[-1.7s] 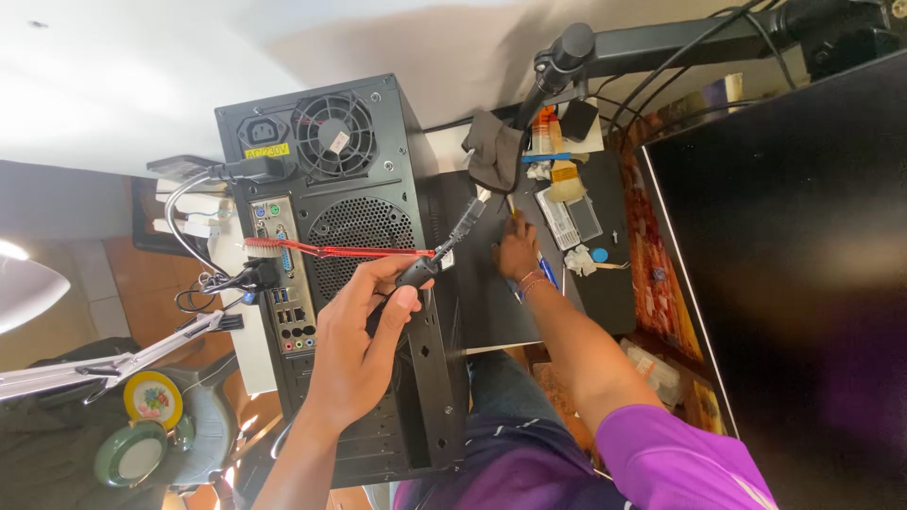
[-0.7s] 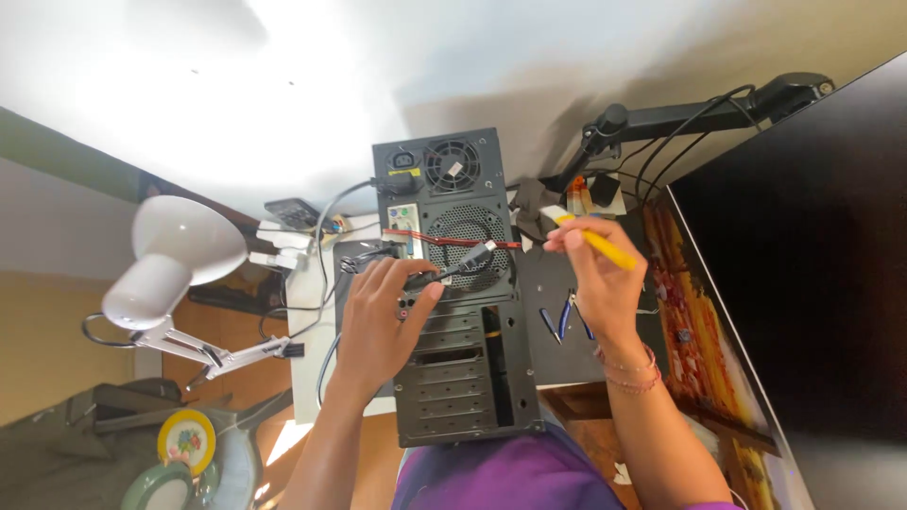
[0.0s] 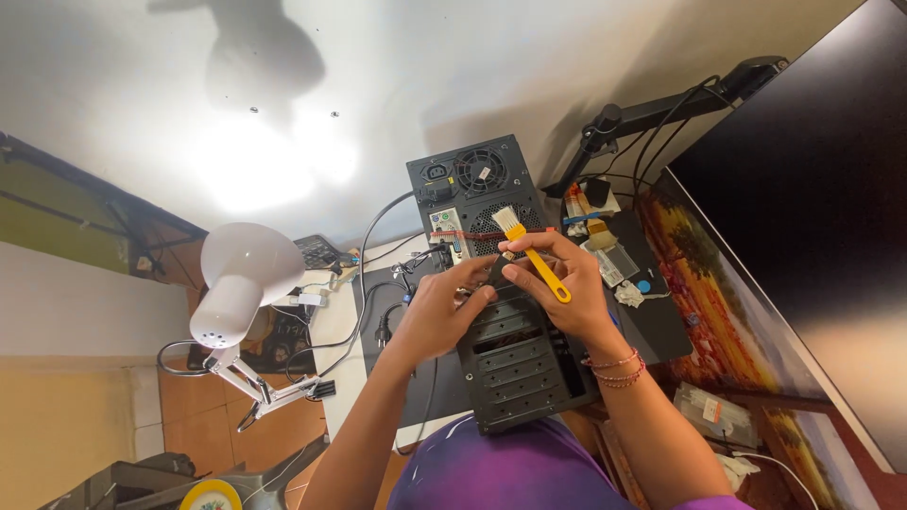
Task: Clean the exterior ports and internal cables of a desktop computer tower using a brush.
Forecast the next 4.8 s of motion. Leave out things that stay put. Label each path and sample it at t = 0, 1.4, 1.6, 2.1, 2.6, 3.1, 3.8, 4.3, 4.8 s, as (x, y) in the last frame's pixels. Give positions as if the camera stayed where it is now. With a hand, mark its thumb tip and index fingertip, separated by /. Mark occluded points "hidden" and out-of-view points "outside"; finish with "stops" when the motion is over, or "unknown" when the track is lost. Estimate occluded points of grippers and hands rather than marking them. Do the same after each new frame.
yellow-handled brush: (533, 255) (549, 252) (553, 252) (556, 250) (564, 247) (550, 254) (526, 269) (534, 255) (520, 264)
black cable with adapter plug: (489, 278) (487, 249) (491, 248) (490, 250) (490, 253) (487, 254) (491, 251) (489, 256) (487, 262)
left hand: (491, 291)/(493, 256) (491, 262)/(488, 232) (492, 262)/(489, 234) (489, 263)/(486, 240) (490, 265)/(489, 242) (490, 265)/(482, 230) (490, 268)/(467, 220) (489, 268)/(465, 220) (493, 270)/(474, 223)
right hand: (509, 270)/(512, 246) (530, 243)/(525, 228) (531, 243)/(526, 231) (535, 243)/(532, 230) (545, 240)/(540, 227) (530, 248)/(525, 235) (512, 263)/(502, 249) (515, 250)/(509, 239) (506, 258)/(499, 246)

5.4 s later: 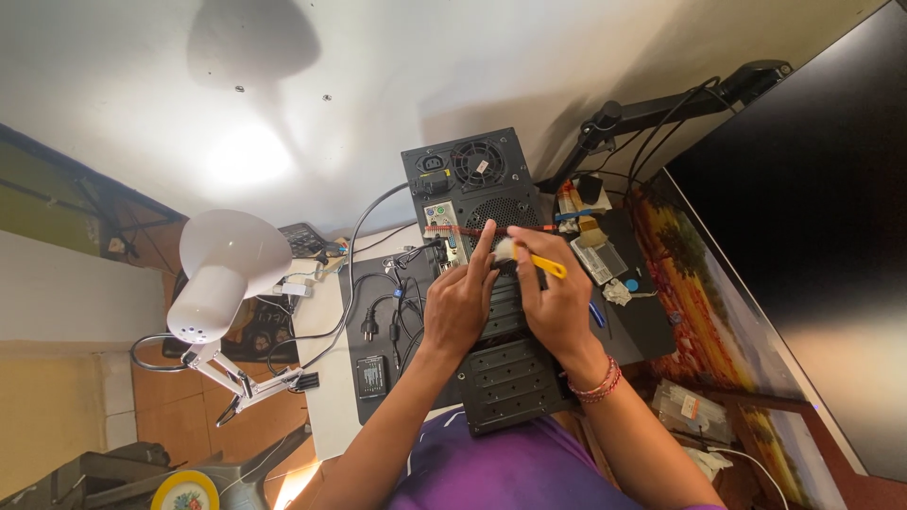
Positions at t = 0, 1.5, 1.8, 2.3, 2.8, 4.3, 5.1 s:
yellow-handled brush: (531, 259) (533, 275) (535, 273) (549, 269) (552, 268) (544, 279) (579, 248)
left hand: (497, 271)/(486, 223) (494, 274)/(475, 216) (493, 272)/(475, 217) (487, 268)/(477, 220) (486, 267)/(483, 222) (482, 268)/(490, 253) (483, 277)/(497, 269)
right hand: (521, 250)/(514, 232) (514, 269)/(504, 255) (520, 265)/(510, 252) (532, 263)/(528, 245) (529, 265)/(527, 238) (528, 273)/(522, 256) (562, 247)/(541, 237)

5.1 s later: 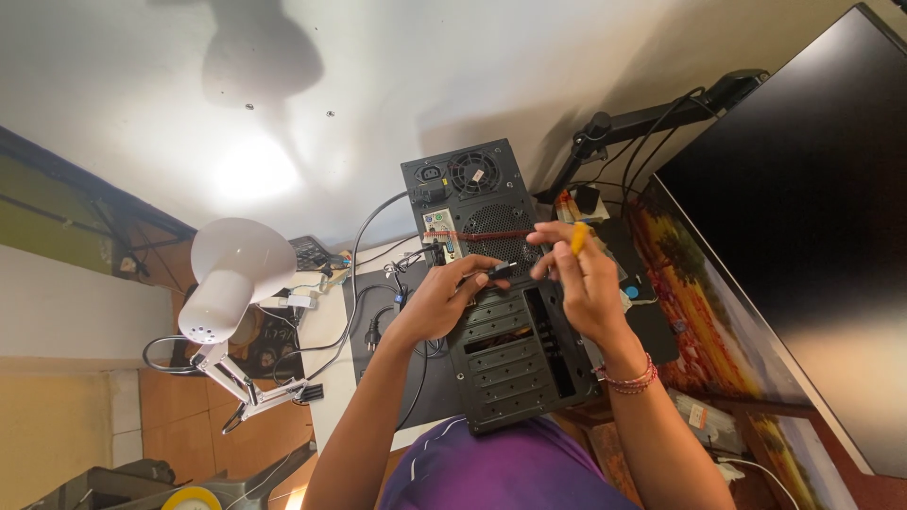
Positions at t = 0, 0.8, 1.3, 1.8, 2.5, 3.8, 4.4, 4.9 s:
yellow-handled brush: (577, 241) (544, 247) (556, 258) (543, 259) (569, 252) (589, 243) (583, 239) (590, 243)
black cable with adapter plug: (497, 272) (493, 264) (495, 251) (496, 256) (502, 250) (502, 258) (511, 265) (515, 271)
left hand: (485, 273)/(499, 266) (491, 278)/(487, 256) (484, 261)/(485, 248) (487, 259)/(490, 246) (489, 258)/(491, 247) (491, 270)/(493, 255) (499, 276)/(504, 262) (498, 282)/(507, 269)
right hand: (561, 240)/(540, 232) (512, 255)/(512, 242) (547, 251)/(524, 243) (522, 254)/(514, 236) (544, 247)/(537, 229) (576, 232)/(553, 228) (571, 230)/(549, 236) (577, 227)/(554, 233)

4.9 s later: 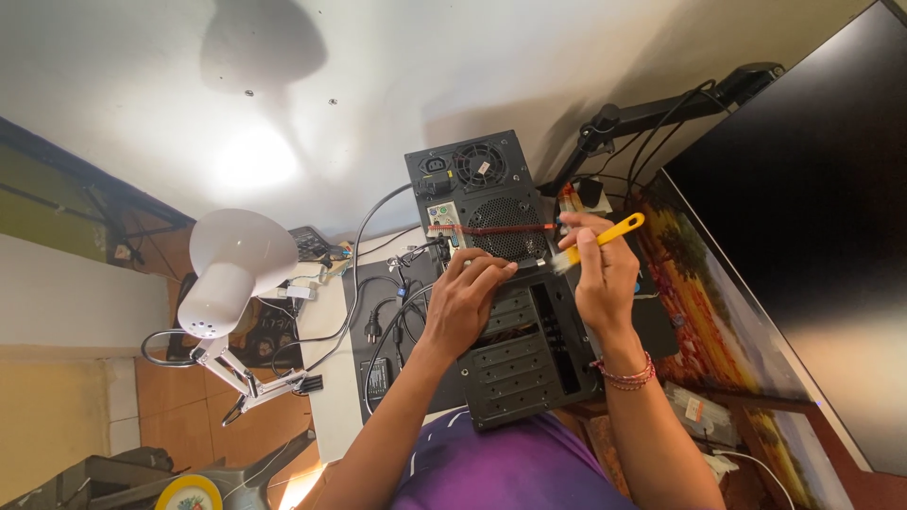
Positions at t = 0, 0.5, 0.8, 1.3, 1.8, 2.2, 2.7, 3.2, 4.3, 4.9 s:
yellow-handled brush: (598, 241) (552, 245) (577, 224) (563, 252) (569, 253) (557, 273) (551, 281) (551, 284) (547, 173) (497, 202)
black cable with adapter plug: (520, 269) (510, 266) (514, 262) (507, 271) (511, 264) (502, 264) (498, 265) (496, 263) (489, 268) (459, 275)
left hand: (503, 280)/(512, 267) (504, 279)/(497, 252) (500, 281)/(495, 261) (507, 284)/(496, 252) (507, 280)/(499, 245) (498, 269)/(491, 251) (491, 262)/(495, 251) (482, 260)/(496, 263) (480, 282)/(477, 261) (448, 286)/(444, 264)
right hand: (585, 225)/(560, 231) (532, 264)/(532, 247) (568, 239)/(560, 223) (548, 246)/(542, 248) (549, 252)/(542, 242) (548, 263)/(539, 247) (540, 273)/(532, 251) (538, 278)/(529, 257) (549, 182)/(537, 185) (512, 215)/(488, 202)

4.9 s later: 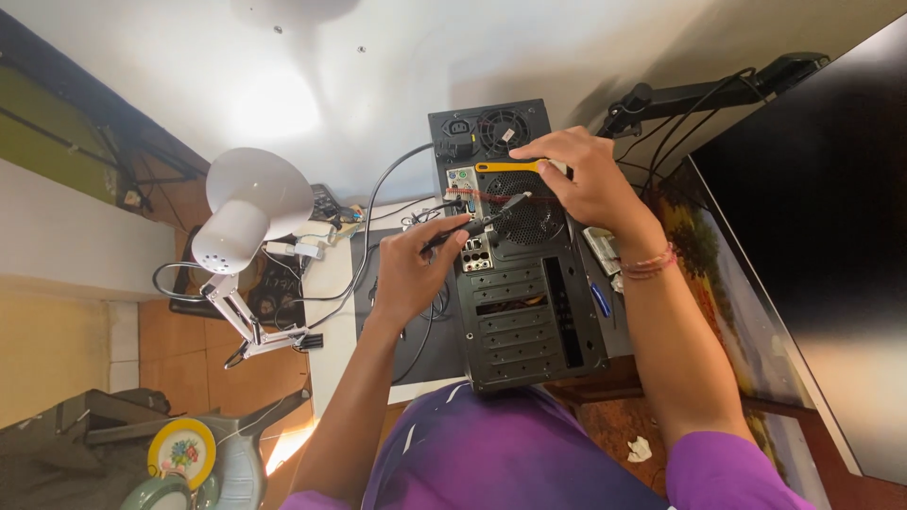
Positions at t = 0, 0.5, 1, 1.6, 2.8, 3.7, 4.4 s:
red toothbrush: (499, 197) (499, 197) (499, 197) (526, 196) (602, 267) (592, 252) (564, 267)
black cable with adapter plug: (476, 225) (507, 242) (540, 245) (534, 240) (552, 235) (558, 230) (538, 236)
left hand: (464, 235)/(463, 214) (502, 252)/(500, 237) (503, 260)/(499, 254) (501, 254)/(507, 245) (528, 241)/(523, 241) (533, 241)/(526, 238) (506, 255)/(512, 241)
right hand: (536, 173)/(514, 157) (518, 251)/(518, 232) (590, 244)/(604, 237) (554, 205)/(559, 197) (625, 304)/(625, 271) (620, 285)/(614, 251) (595, 294)/(588, 265)

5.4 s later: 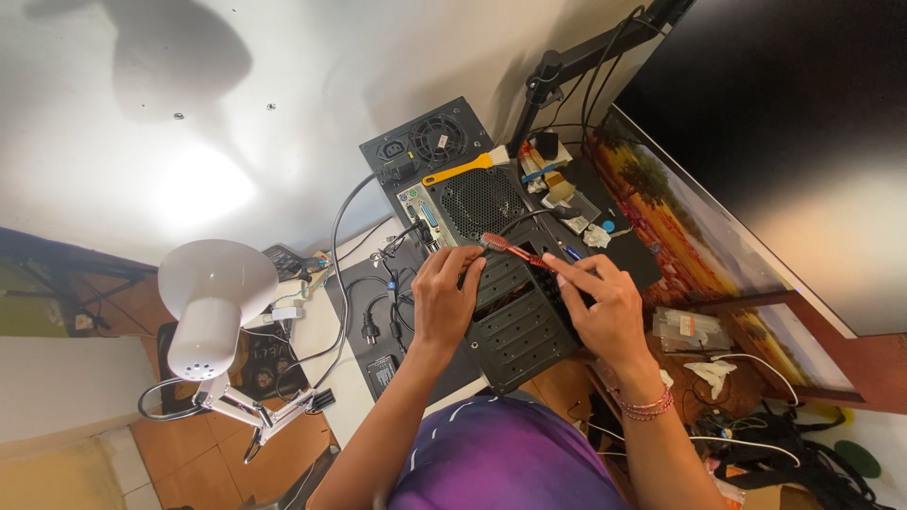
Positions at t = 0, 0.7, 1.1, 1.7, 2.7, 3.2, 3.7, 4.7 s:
left hand: (482, 260)/(478, 252) (475, 266)/(480, 257) (478, 262)/(477, 255) (478, 264)/(479, 257) (472, 275)/(478, 262) (477, 268)/(477, 260) (470, 277)/(479, 261) (467, 281)/(473, 265)

